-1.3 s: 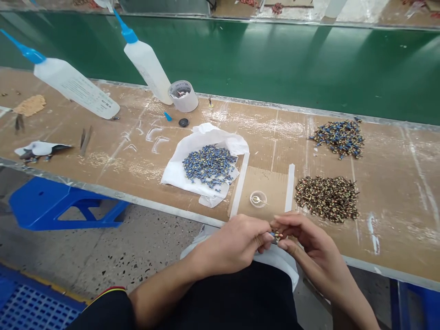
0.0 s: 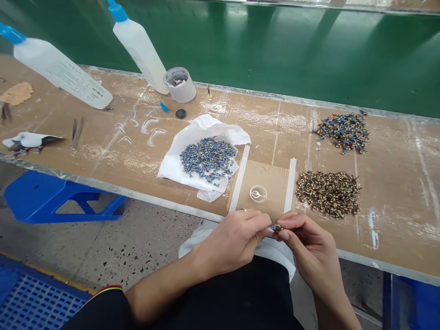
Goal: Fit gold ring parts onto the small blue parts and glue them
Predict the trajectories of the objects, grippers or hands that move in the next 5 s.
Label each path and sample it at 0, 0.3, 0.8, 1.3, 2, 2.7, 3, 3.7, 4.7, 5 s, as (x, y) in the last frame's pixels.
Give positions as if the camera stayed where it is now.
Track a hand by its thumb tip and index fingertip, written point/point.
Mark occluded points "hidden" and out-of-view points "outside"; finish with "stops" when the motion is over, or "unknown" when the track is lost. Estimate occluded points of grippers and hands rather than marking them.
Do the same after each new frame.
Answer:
dark part with gold ring: (278, 227) (280, 226) (277, 231) (268, 229) (272, 232) hidden hidden hidden hidden hidden
small blue part: hidden hidden hidden hidden hidden hidden hidden hidden (225, 196) (235, 198)
left hand: (269, 228)/(262, 243) (270, 228)/(267, 239) (256, 229)/(261, 241) (246, 232)/(253, 244) (271, 229)/(258, 250) (213, 172)/(213, 175) (209, 171)/(211, 169) (203, 160)/(210, 162) (222, 191)/(224, 190) (236, 199)/(238, 197)
right hand: (280, 232)/(280, 230) (281, 229)/(282, 230) (279, 232)/(289, 246) (272, 233)/(281, 250) (269, 239)/(265, 227) (350, 170)/(348, 167) (363, 133)/(365, 131) (404, 199)/(400, 196) (404, 199)/(400, 196) (385, 208)/(390, 198)

